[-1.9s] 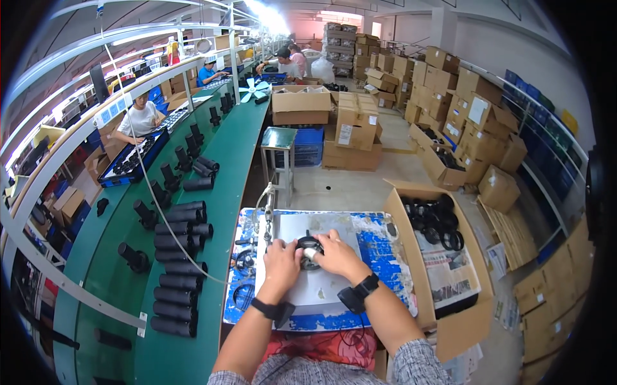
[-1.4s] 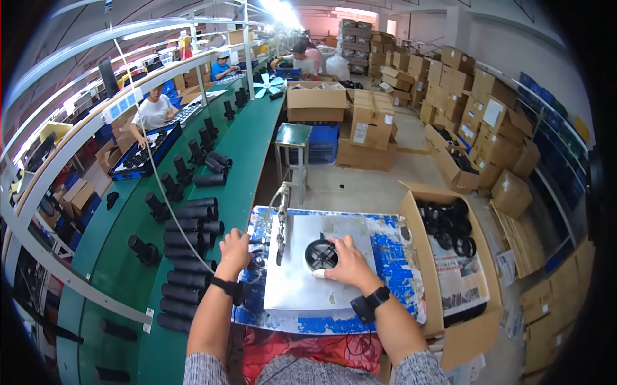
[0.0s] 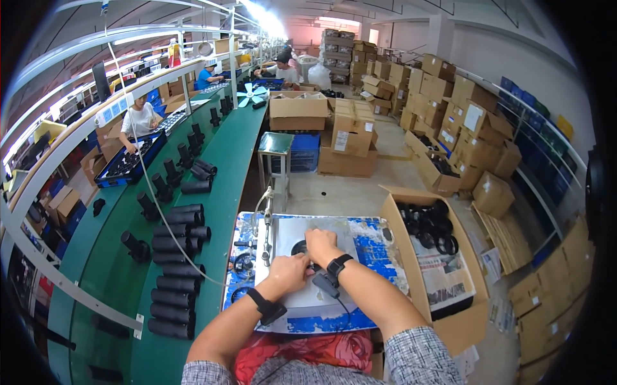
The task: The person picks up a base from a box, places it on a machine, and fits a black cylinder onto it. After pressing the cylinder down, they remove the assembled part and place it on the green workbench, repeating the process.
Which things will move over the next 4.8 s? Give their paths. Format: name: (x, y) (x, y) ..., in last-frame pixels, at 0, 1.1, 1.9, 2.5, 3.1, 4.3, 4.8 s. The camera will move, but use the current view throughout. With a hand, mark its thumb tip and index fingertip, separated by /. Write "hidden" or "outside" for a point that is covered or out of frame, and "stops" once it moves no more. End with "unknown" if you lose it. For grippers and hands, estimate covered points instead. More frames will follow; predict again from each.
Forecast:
black spoked ring base: (305, 253) (307, 257) (307, 257) (307, 257) (303, 258) (134, 269) (136, 265)
black cylinder: (114, 329) (107, 329) (328, 239) (311, 242) (309, 242) (123, 258) (126, 255)
left hand: (312, 273)/(308, 264) (105, 326)/(88, 321) (280, 288)/(273, 274) (276, 286)/(274, 277) (243, 242)/(239, 238) (123, 259)/(110, 249) (130, 260)/(112, 249)
right hand: (311, 245)/(313, 239) (341, 293)/(344, 290) (313, 252)/(325, 233) (306, 258)/(316, 234) (304, 257)/(317, 237) (351, 316)/(353, 305) (431, 275)/(436, 266)

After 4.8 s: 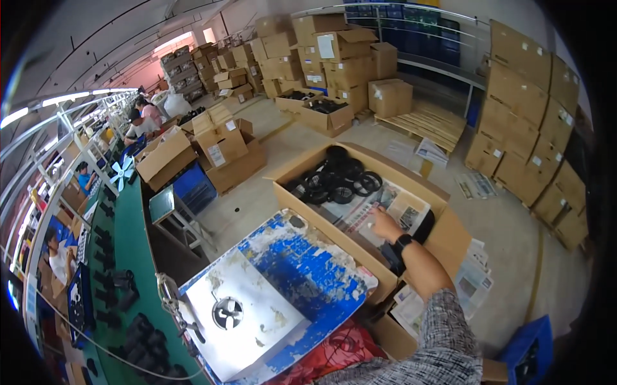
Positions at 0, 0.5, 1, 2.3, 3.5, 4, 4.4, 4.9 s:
black spoked ring base: (367, 183) (365, 188) (241, 349) (213, 310) (219, 315) (221, 314) stops
left hand: outside outside (241, 350)/(233, 337) (221, 310)/(209, 307) (182, 338)/(172, 327) (234, 324)/(229, 315) (238, 322)/(233, 313) (234, 328)/(226, 317)
right hand: (363, 224)/(362, 213) (361, 207)/(358, 197) (277, 368)/(252, 362) (230, 308)/(223, 290) (234, 326)/(221, 292) (225, 303)/(219, 288) (231, 297)/(225, 287) (231, 295)/(228, 287)

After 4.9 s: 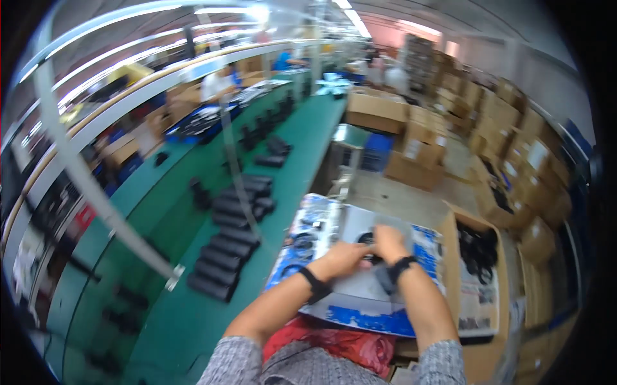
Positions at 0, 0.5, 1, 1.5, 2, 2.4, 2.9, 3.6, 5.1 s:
black spoked ring base: (370, 247) (374, 249) (374, 249) (374, 249) (374, 249) (374, 249) (374, 249) (371, 249) (236, 214)
black cylinder: hidden hidden (208, 222) (406, 225) (384, 234) (384, 235) (384, 237) (382, 235) (223, 229)
left hand: (369, 265)/(372, 253) (165, 230)/(159, 222) (202, 214)/(196, 198) (347, 264)/(347, 251) (341, 272)/(343, 267) (342, 274)/(344, 269) (342, 275)/(345, 270) (312, 217)/(310, 213) (239, 248)/(219, 230)
right hand: (376, 244)/(379, 238) (387, 279)/(392, 276) (373, 282)/(377, 270) (375, 240)/(387, 223) (369, 245)/(386, 231) (371, 252)/(378, 227) (369, 253)/(382, 229) (367, 247)/(385, 233) (344, 301)/(351, 293)

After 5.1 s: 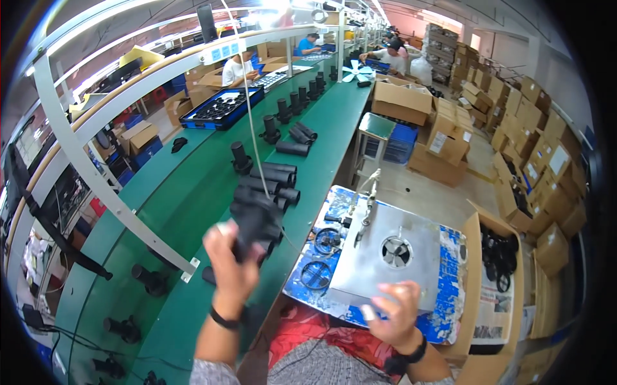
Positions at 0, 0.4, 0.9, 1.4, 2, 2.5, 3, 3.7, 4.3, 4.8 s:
black spoked ring base: (256, 214) (208, 214) hidden hidden hidden (238, 188) stops
black cylinder: (243, 234) (198, 198) hidden hidden hidden (234, 175) stops
black spoked ring base: hidden hidden (509, 280) (504, 283) (498, 274) (382, 300) (377, 298) (396, 243) (397, 249) (394, 248)
left hand: (259, 248)/(237, 229) (203, 196)/(192, 184) (209, 193)/(193, 180) (262, 280)/(255, 263) (408, 305)/(415, 294) (365, 294)/(367, 284) (371, 299)/(368, 280) (389, 245)/(383, 232) (333, 224)/(335, 215) (324, 216)/(325, 212)
right hand: (368, 307)/(377, 301) (442, 332)/(446, 329) (483, 315)/(488, 309) (487, 294)/(489, 290) (460, 300)/(470, 285) (390, 298)/(395, 277) (383, 303)/(391, 284) (398, 251)/(410, 238) (391, 263)/(406, 236) (387, 261)/(406, 237)

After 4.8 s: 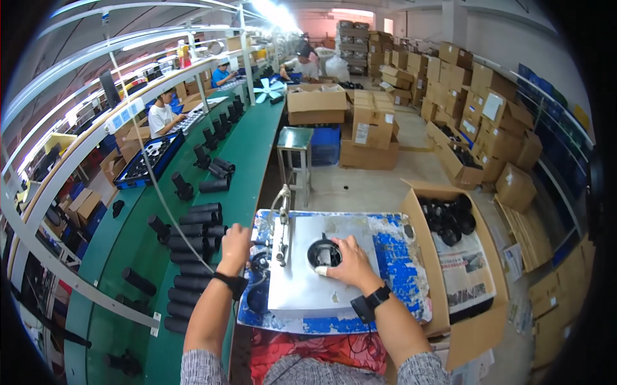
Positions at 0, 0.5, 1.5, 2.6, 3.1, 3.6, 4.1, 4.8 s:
black spoked ring base: (324, 255) (323, 255) (326, 257) (326, 257) (326, 257) (326, 257) (325, 258) (269, 303)
black cylinder: (139, 281) (139, 281) (128, 261) (348, 233) (330, 241) (329, 243) (330, 243) (273, 324)
left hand: (253, 243)/(253, 239) (321, 273)/(324, 262) (159, 252)/(156, 247) (305, 290)/(291, 267) (290, 283)/(285, 266) (288, 282)/(286, 268) (262, 244)/(259, 243) (275, 327)/(243, 303)
right hand: (323, 269)/(336, 240) (332, 251)/(337, 238) (356, 272)/(361, 262) (337, 244)/(346, 228) (322, 253)/(341, 230) (321, 256)/(333, 229) (322, 256)/(336, 238) (275, 325)/(261, 290)

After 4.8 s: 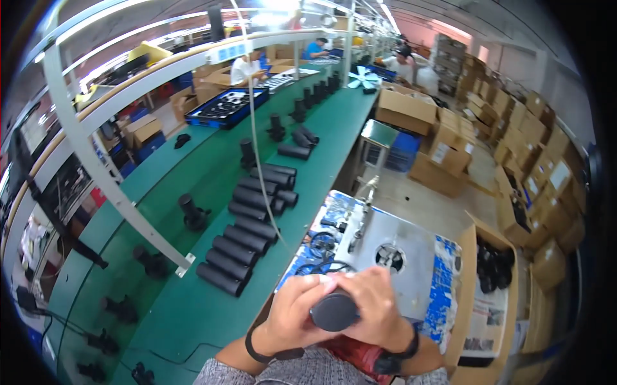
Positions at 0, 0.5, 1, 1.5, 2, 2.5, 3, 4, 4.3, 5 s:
black spoked ring base: (333, 287) (163, 198) (202, 219) stops
black cylinder: (335, 310) (148, 195) (194, 205) stops
black spoked ring base: hidden hidden (494, 271) (490, 279) (484, 293) (387, 312) (377, 311) (389, 250) (389, 256) (389, 256)
left hand: (337, 313)/(323, 283) (161, 189)/(150, 177) (163, 205)/(158, 199) (238, 282)/(226, 270) (328, 296)/(326, 284) (372, 316)/(373, 298) (364, 313)/(363, 295) (380, 252)/(375, 236) (374, 257)/(372, 243) (357, 252)/(362, 239)
right hand: (336, 312)/(345, 273) (388, 334)/(394, 323) (427, 334)/(431, 328) (474, 292)/(478, 284) (474, 300)/(478, 300) (381, 315)/(396, 305) (371, 316)/(390, 299) (391, 258)/(401, 244) (383, 266)/(397, 242) (376, 272)/(398, 244)

